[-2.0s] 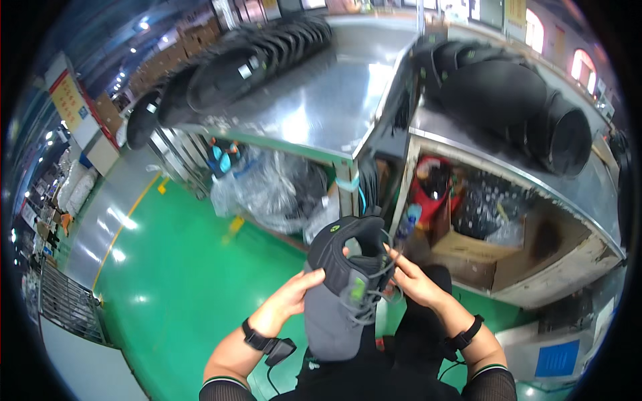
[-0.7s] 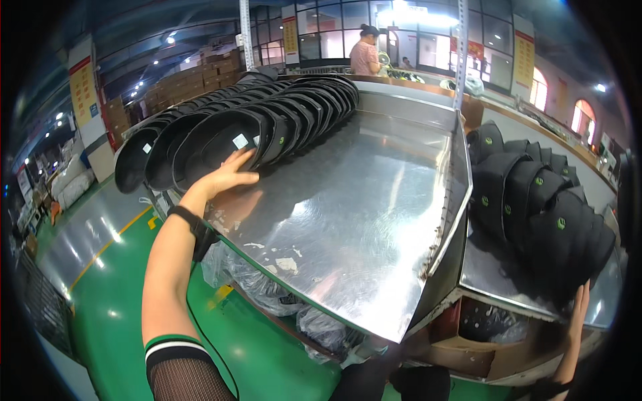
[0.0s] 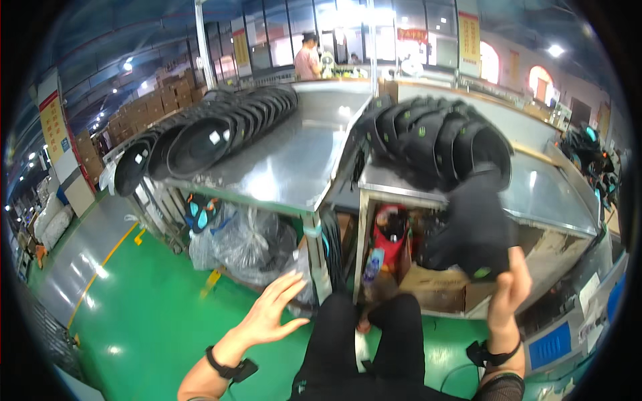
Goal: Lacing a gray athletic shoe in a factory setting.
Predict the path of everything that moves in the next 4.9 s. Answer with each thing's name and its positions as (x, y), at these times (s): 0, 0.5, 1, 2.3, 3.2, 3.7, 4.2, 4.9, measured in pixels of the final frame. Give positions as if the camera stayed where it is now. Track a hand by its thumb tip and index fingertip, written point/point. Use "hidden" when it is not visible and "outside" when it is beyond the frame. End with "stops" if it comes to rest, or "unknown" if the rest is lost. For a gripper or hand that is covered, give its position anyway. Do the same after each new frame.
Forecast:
gray shoe upper with green accents: (473, 229) (335, 327) (331, 327) stops
gray shoelace: hidden hidden hidden hidden (340, 341) (311, 397) (337, 384) (355, 376)
left hand: (306, 322)/(305, 283) (327, 317)/(323, 294) (329, 310)/(313, 302) (358, 309)/(356, 296) (163, 372)/(160, 368) outside (196, 371)/(198, 369) (318, 335)/(315, 338)
right hand: (500, 274)/(505, 248) (356, 278)/(349, 278) (339, 274)/(346, 260) (517, 268)/(519, 266) (442, 286)/(436, 283) (503, 250)/(498, 245) (449, 290)/(444, 289) (350, 335)/(351, 335)

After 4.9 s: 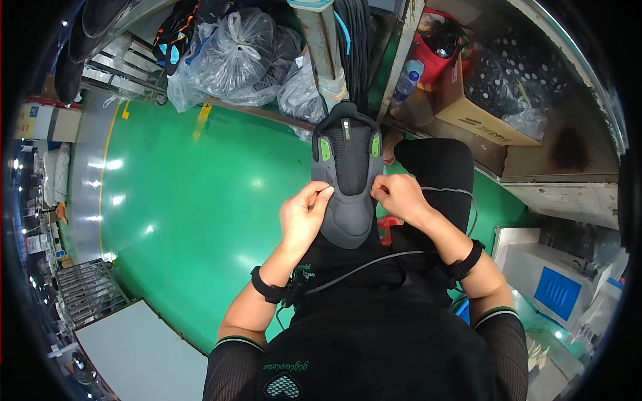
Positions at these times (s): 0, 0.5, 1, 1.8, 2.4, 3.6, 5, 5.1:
gray shoelace: (376, 261) (374, 257) (379, 255) (382, 253) (385, 252) (429, 186) (368, 198) (338, 189)
left hand: (327, 193)/(324, 197) (326, 189)/(318, 195) (326, 200)/(326, 186) (332, 184)/(327, 185) (326, 175)/(323, 177) (332, 173)/(336, 168) (307, 189)/(313, 178) (190, 164)/(197, 155)
right hand: (374, 192)/(374, 192) (369, 194)/(369, 191) (365, 191)/(359, 179) (369, 180)/(364, 179) (366, 189)/(363, 179) (346, 220)/(347, 215) unknown

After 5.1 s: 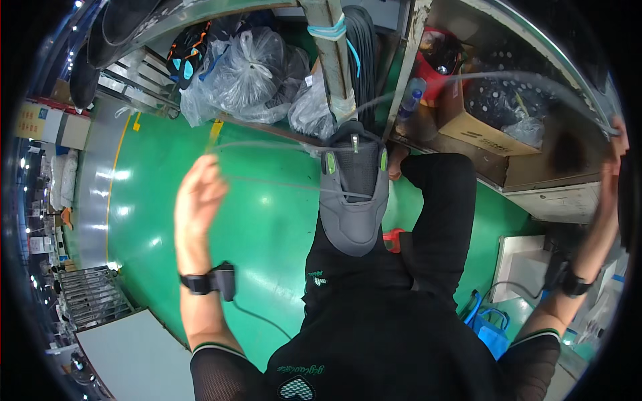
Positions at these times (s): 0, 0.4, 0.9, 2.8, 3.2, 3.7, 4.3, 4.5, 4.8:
gray shoelace: (346, 193) (327, 211) (328, 204) (348, 192) (339, 204) (352, 199) stops
left hand: (209, 176)/(215, 168) (147, 239)/(149, 235) (173, 179)/(177, 176) (312, 189)/(312, 189) (98, 235)/(101, 229) (294, 194)/(294, 192) (328, 196)/(327, 201) (330, 193)/(326, 198) (329, 197)/(323, 196)
right hand: (601, 127)/(590, 118) (373, 207)/(371, 198) (372, 217)/(373, 214) (557, 208)/(555, 201) (358, 205)/(370, 200) (381, 176)/(382, 172) (382, 189)/(381, 191) (378, 194)/(378, 194) (374, 193)/(376, 190)

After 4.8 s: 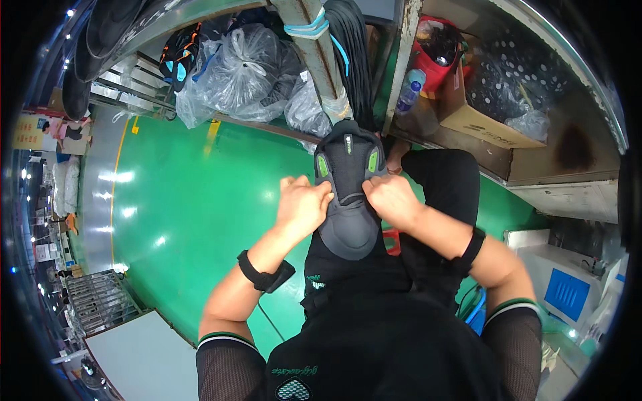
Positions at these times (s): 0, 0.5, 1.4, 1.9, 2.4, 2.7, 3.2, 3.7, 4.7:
left hand: (329, 199)/(322, 198) (327, 201)/(324, 196) (345, 187)/(344, 170) (156, 215)/(160, 209) (323, 187)/(321, 183) (321, 190)/(319, 188) (323, 192)/(319, 193) (335, 184)/(329, 182) (339, 174)/(336, 167)
right hand: (377, 195)/(378, 191) (380, 198)/(385, 190) (353, 202)/(351, 210) (550, 181)/(546, 175) (379, 189)/(381, 189) (379, 188)/(379, 190) (376, 182)/(382, 181) (382, 183)/(370, 168) (357, 285)/(363, 279)

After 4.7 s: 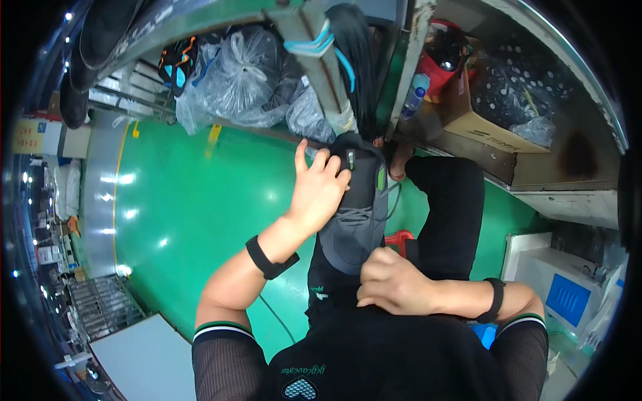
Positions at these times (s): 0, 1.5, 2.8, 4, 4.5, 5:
left hand: (347, 187)/(343, 180) (357, 169)/(353, 168) (306, 179)/(305, 179) (356, 203)/(349, 202) (349, 211)/(337, 215) (341, 203)/(326, 187)
right hand: (364, 301)/(370, 295) (375, 187)/(376, 183) (463, 148)/(459, 151) (375, 212)/(382, 213) (418, 192)/(417, 183) (500, 163)/(497, 156)

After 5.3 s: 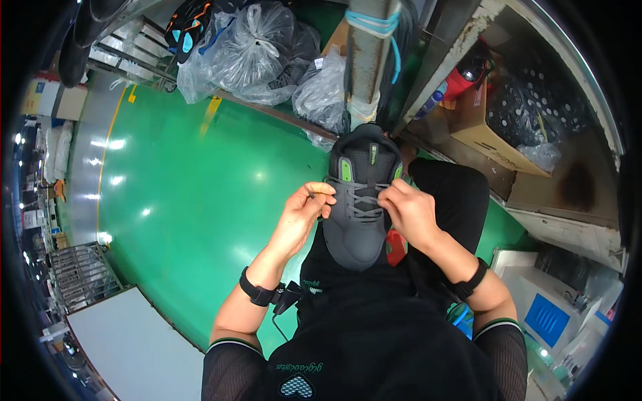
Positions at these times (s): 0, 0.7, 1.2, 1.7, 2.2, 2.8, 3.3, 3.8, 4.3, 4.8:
left hand: (322, 197)/(327, 186) (349, 200)/(351, 197) (353, 197)/(338, 185) (177, 183)/(176, 179) (342, 217)/(352, 209) (348, 215)/(350, 208) (342, 215)/(339, 210) (345, 205)/(338, 197) (339, 199)/(339, 204) (342, 202)/(342, 204)
right hand: (385, 204)/(385, 198) (380, 196)/(392, 197) (534, 194)/(530, 188) (406, 165)/(402, 162) (385, 211)/(385, 202) (379, 206)/(375, 192) (372, 201)/(376, 196) (394, 206)/(400, 201) (386, 194)/(390, 192) (387, 187)/(388, 183)

